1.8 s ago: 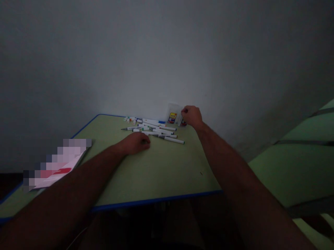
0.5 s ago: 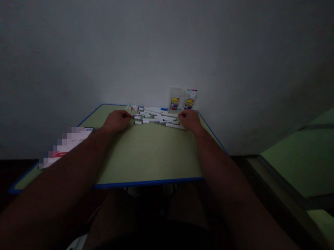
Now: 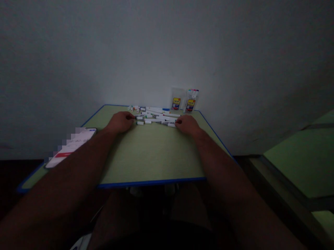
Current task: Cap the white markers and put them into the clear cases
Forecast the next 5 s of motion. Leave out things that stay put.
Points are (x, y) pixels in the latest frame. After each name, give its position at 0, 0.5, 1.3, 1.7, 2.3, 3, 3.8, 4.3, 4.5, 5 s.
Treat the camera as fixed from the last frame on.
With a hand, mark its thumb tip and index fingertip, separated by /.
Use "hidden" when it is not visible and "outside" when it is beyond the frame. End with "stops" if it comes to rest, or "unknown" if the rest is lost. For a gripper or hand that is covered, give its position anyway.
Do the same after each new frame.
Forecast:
white marker with green end: (172, 125) (171, 127) (174, 129) (173, 128) (172, 127) (172, 128) (171, 127) (172, 127) (172, 127) (164, 126)
left hand: (132, 122)/(135, 119) (135, 123)/(137, 120) (139, 125)/(140, 123) (140, 125)/(140, 123) (142, 119)/(144, 118) (143, 121)/(144, 117) (145, 123)/(145, 118) (146, 123)/(145, 120) (145, 123)/(146, 120) (146, 124)/(147, 123)
right hand: (177, 124)/(176, 124) (176, 128)/(175, 128) (170, 124)/(171, 122) (169, 124)/(170, 122) (169, 123)/(170, 123) (169, 124)/(170, 123) (169, 123)/(169, 123) (169, 124)/(169, 123) (169, 124)/(169, 125) (168, 127)/(167, 126)

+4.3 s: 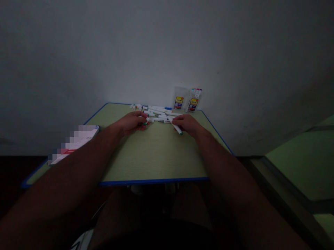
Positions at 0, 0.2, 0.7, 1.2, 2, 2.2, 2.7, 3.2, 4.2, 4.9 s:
white marker with green end: (175, 126) (175, 126) (168, 125) (167, 126) (167, 127) (166, 127) (166, 127) (163, 121) (161, 119) (165, 122)
white cap with green end: (148, 122) (147, 122) (148, 123) (150, 125) (152, 126) (153, 126) (154, 127) (148, 121) (147, 121) (151, 125)
left hand: (148, 122)/(148, 118) (148, 122)/(149, 119) (149, 123)/(149, 121) (150, 124)/(151, 123) (153, 125)/(153, 124) (153, 125)/(154, 125) (154, 126)/(156, 125) (149, 122)/(152, 120) (147, 121)/(148, 118) (154, 123)/(153, 121)

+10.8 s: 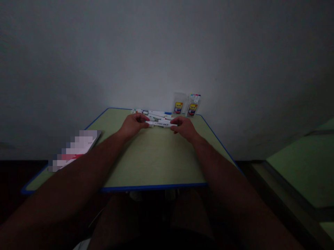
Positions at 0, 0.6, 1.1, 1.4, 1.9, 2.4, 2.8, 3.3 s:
white marker with green end: (163, 124) (164, 130) (168, 130) (172, 130) (174, 127) (175, 124) (187, 112) (207, 85)
white cap with green end: (149, 122) (155, 124) (158, 121) (169, 115) (180, 115) (188, 115) hidden hidden
left hand: (150, 126)/(148, 121) (154, 127)/(154, 123) (155, 125)/(156, 116) (152, 128)/(154, 124) (153, 130)/(154, 127) (154, 132)/(154, 129) (155, 136)/(157, 134) (156, 136)/(158, 133)
right hand: (170, 128)/(171, 124) (165, 133)/(164, 129) (166, 131)/(163, 126) (169, 127)/(168, 117) (175, 119)/(179, 110) (186, 114)/(189, 112) (197, 102)/(199, 101) (218, 72)/(220, 70)

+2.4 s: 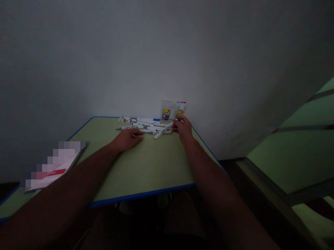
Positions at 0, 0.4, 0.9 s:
white marker with green end: (164, 130) (174, 119) (190, 94)
right hand: (173, 121)/(176, 118) (183, 109)/(184, 109) (198, 84)/(199, 82)

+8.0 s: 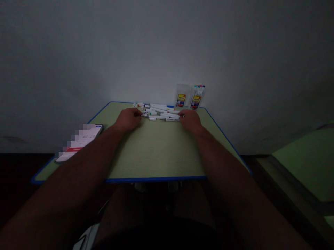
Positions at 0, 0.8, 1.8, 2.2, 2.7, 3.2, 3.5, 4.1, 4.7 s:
left hand: (140, 118)/(142, 115) (141, 120)/(144, 116) (150, 123)/(152, 115) (150, 123)/(152, 117) (149, 124)/(151, 117) (150, 124)/(151, 119) (151, 124)/(151, 120) (149, 122)/(150, 121) (148, 121)/(148, 118)
right hand: (180, 117)/(177, 114) (178, 121)/(174, 117) (175, 124)/(172, 120) (175, 125)/(172, 121) (174, 123)/(171, 119) stops

